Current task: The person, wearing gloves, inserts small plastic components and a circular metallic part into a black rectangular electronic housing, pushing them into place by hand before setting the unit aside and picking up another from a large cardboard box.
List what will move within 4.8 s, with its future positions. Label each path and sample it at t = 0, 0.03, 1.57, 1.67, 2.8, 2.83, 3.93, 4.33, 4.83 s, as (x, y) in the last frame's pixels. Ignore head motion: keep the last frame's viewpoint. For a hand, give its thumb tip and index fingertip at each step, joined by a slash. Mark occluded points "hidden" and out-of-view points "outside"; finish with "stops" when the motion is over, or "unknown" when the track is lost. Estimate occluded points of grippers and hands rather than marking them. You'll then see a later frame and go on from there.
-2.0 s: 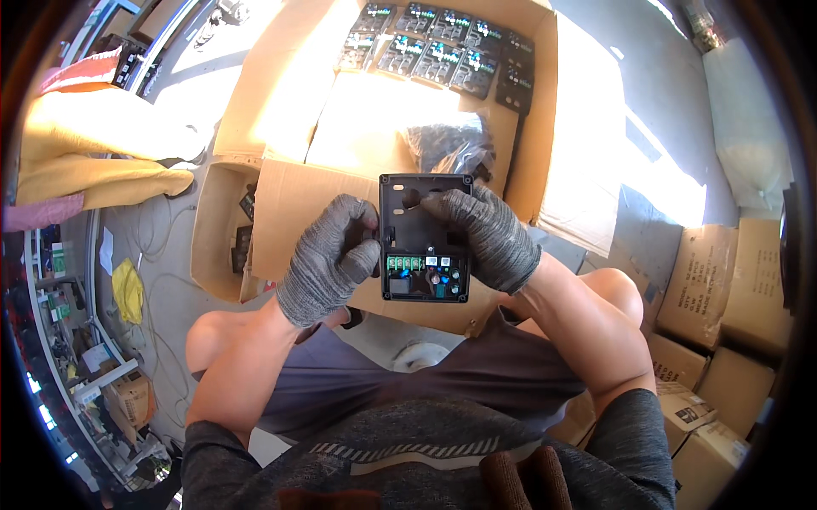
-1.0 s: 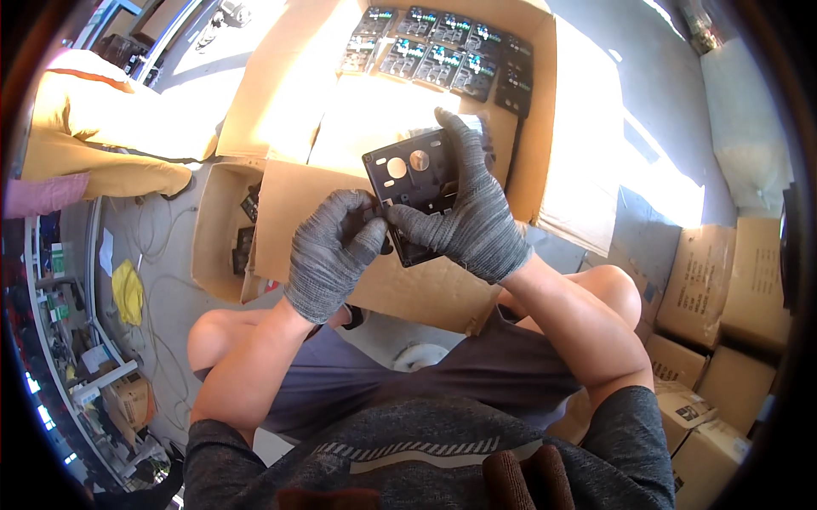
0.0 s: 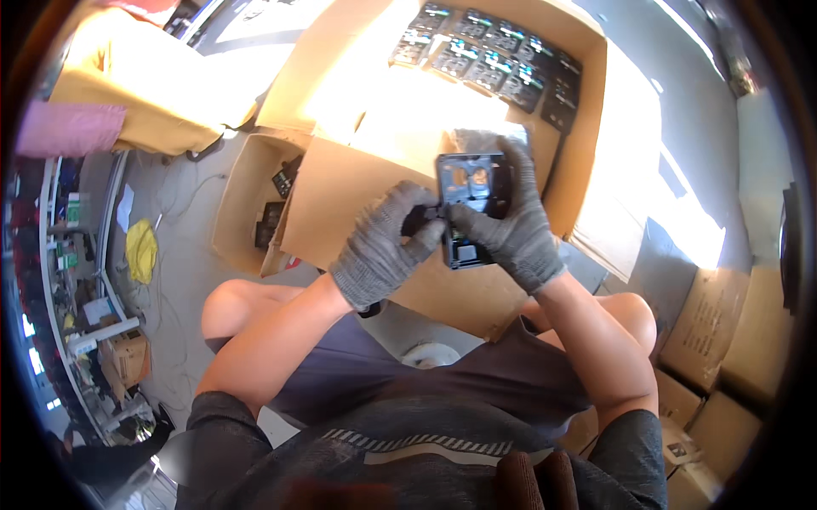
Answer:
small black plastic cable gland: hidden hidden hidden hidden (479, 167) (474, 168) (446, 186) (433, 195) (440, 193)
left hand: (432, 227)/(431, 205) (437, 222)/(434, 199) (479, 107)/(484, 95) (476, 103)/(480, 88) (489, 172)/(493, 148) (485, 179)/(491, 152) (437, 200)/(438, 174) (435, 201)/(433, 179) (436, 207)/(432, 179)
right hand: (445, 217)/(489, 142) (454, 212)/(498, 138) (489, 171)/(485, 174) (477, 182)/(477, 183) (504, 163)/(500, 172) (502, 160)/(494, 177) (477, 177)/(466, 174) (462, 193)/(438, 158) (485, 186)/(433, 161)

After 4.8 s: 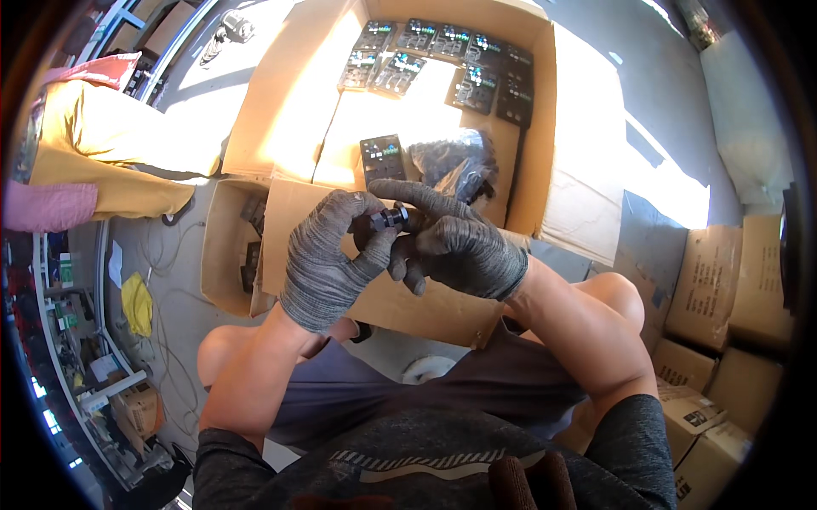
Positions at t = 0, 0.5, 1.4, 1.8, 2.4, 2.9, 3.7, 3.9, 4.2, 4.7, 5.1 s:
black electronic housing with circuit board: (383, 162) (383, 162) (348, 143) (366, 180) (370, 251) (406, 122) (385, 160) (388, 165) (358, 154) (379, 162) (384, 166)
small black plastic cable gland: (387, 219) (271, 153) (275, 157) (324, 163) (349, 169) (370, 174) hidden hidden hidden hidden hidden
small dark ring nut: (402, 217) hidden hidden hidden hidden hidden hidden hidden hidden (418, 196) (419, 199)
left hand: (387, 232)/(377, 207) (270, 159)/(280, 148) (263, 158)/(280, 150) (327, 174)/(317, 160) (350, 193)/(353, 176) (365, 182)/(372, 157) (365, 189)/(354, 152) (364, 191)/(366, 156) (344, 178)/(339, 144) (367, 192)/(365, 159) (374, 198)/(370, 163)
right hand: (423, 207)/(376, 189) (433, 173)/(419, 173) (393, 145)/(390, 113) (382, 215)/(396, 130) (410, 228)/(397, 215) (441, 163)/(417, 130) (402, 199)/(384, 192) (407, 206)/(390, 200) (455, 212)/(449, 199) (430, 200)/(420, 173) (430, 199)/(420, 182)

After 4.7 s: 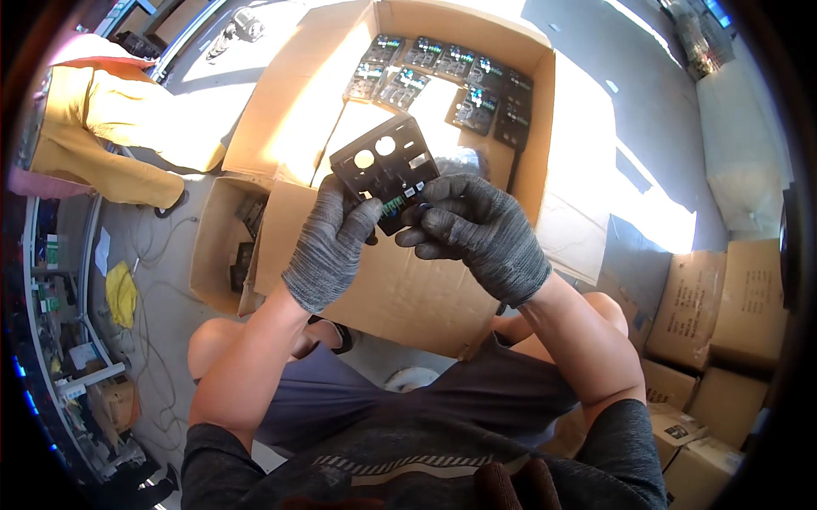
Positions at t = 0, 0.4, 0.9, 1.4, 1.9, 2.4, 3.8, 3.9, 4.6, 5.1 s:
black electronic housing with circuit board: (387, 172) (391, 176) (390, 177) (399, 179) (404, 175) (396, 182) (420, 211) (421, 210) (446, 210) (415, 207)
small dark ring nut: (423, 207) (422, 210) (418, 198) (393, 209) (386, 212) hidden hidden hidden (427, 276) (427, 276)
left hand: (373, 199)/(372, 168) (379, 205)/(376, 173) (377, 204)/(375, 171) (389, 215)/(381, 188) (388, 220)/(378, 191) (382, 223)/(376, 186) (397, 229)/(400, 181) (393, 227)/(397, 181) (395, 217)/(393, 200) (374, 184)/(383, 190)
right hand: (435, 212)/(426, 186) (434, 210)/(424, 194) (441, 196)/(415, 194) (411, 216)/(405, 204) (402, 219)/(395, 205) (444, 195)/(444, 150) (434, 235)/(421, 195) (435, 230)/(425, 191) (437, 217)/(421, 187) (429, 203)/(417, 198)

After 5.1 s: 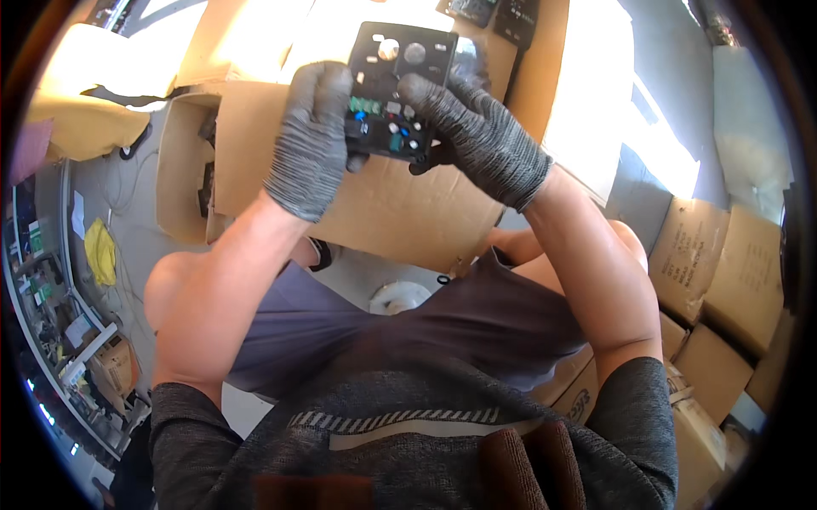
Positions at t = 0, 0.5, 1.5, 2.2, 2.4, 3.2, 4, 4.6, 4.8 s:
black electronic housing with circuit board: (397, 92) (354, 76) (281, 57) (282, 81) (314, 119) (314, 129) (324, 91) (306, 80) (314, 74)
small dark ring nut: (443, 279) hidden hidden hidden hidden (660, 229) (292, 104) hidden hidden
left hand: (342, 64)/(356, 75) outside (292, 61)/(307, 39) (273, 80)/(291, 72) (301, 96)/(316, 93) (273, 96)/(313, 85) (261, 102)/(262, 93) (266, 141)/(234, 121) (284, 145)/(244, 121)
right hand: (416, 83)/(400, 83) (458, 274)/(450, 275) (487, 260)/(492, 257) (503, 275)/(506, 274) (506, 278)/(509, 272) (646, 235)/(651, 207) (332, 124)/(314, 108) (291, 129)/(284, 124) (304, 132)/(290, 126)

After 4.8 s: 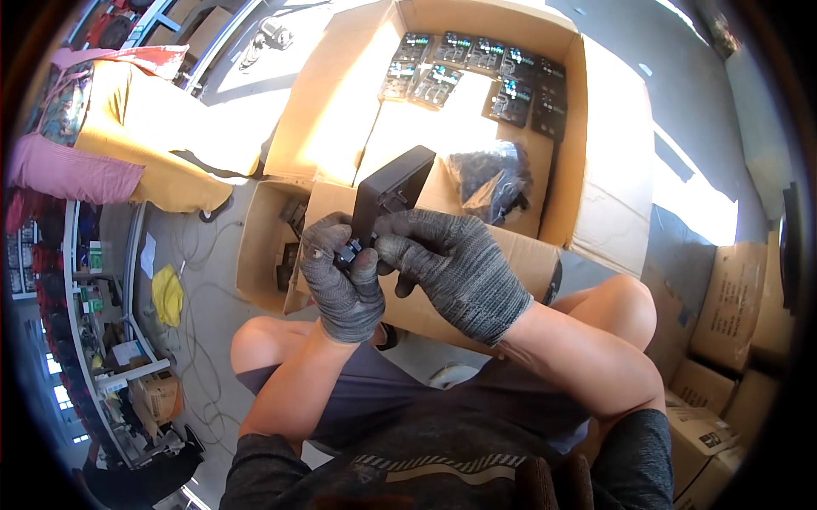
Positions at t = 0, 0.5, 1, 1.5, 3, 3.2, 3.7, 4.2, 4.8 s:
black electronic housing with circuit board: (391, 194) (378, 208) (393, 186) (393, 180) (403, 206) (407, 202) (417, 202) (419, 204) (408, 222)
small black plastic cable gland: (347, 252) (321, 242) (349, 234) (371, 228) hidden hidden hidden hidden hidden
left hand: (370, 246)/(339, 224) (328, 247)/(319, 214) (363, 232)/(353, 193) (388, 238)/(377, 206) (385, 240)/(376, 226) (384, 238)/(381, 228) (385, 242)/(382, 236) (386, 253)/(387, 254) (381, 268)/(360, 262)
right hand: (386, 240)/(375, 232) (368, 267)/(350, 254) (383, 241)/(385, 209) (407, 229)/(403, 205) (410, 243)/(397, 215) (401, 245)/(394, 215) (405, 252)/(398, 218) (410, 252)/(408, 230) (410, 249)/(411, 212)

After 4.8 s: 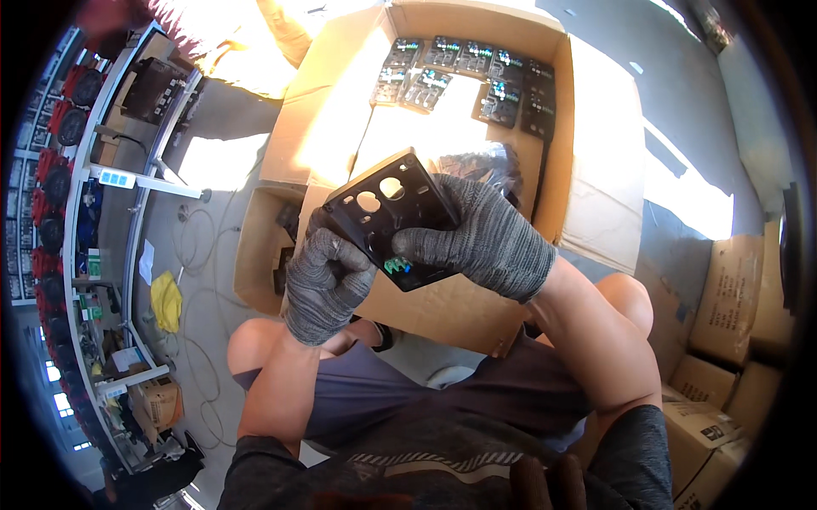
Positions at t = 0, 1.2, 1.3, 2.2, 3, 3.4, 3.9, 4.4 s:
black electronic housing with circuit board: (397, 221) (411, 225) (409, 220) (411, 229) (409, 241) (415, 244) (428, 252) (401, 236)
small black plastic cable gland: hidden (363, 252) (361, 244) (362, 251) (360, 260) (363, 262) (375, 265) (357, 242)
left hand: (373, 266)/(352, 260) (374, 252)/(367, 238) (367, 242)/(362, 227) (369, 252)/(365, 237) (372, 262)/(370, 243) (377, 268)/(370, 247) (388, 271)/(379, 251) (353, 247)/(347, 231)
right hand: (398, 245)/(400, 211) (417, 225)/(402, 216) (416, 221)/(401, 208) (416, 223)/(404, 215) (417, 239)/(402, 226) (422, 239)/(406, 227) (432, 243)/(419, 236) (447, 228)/(436, 217)

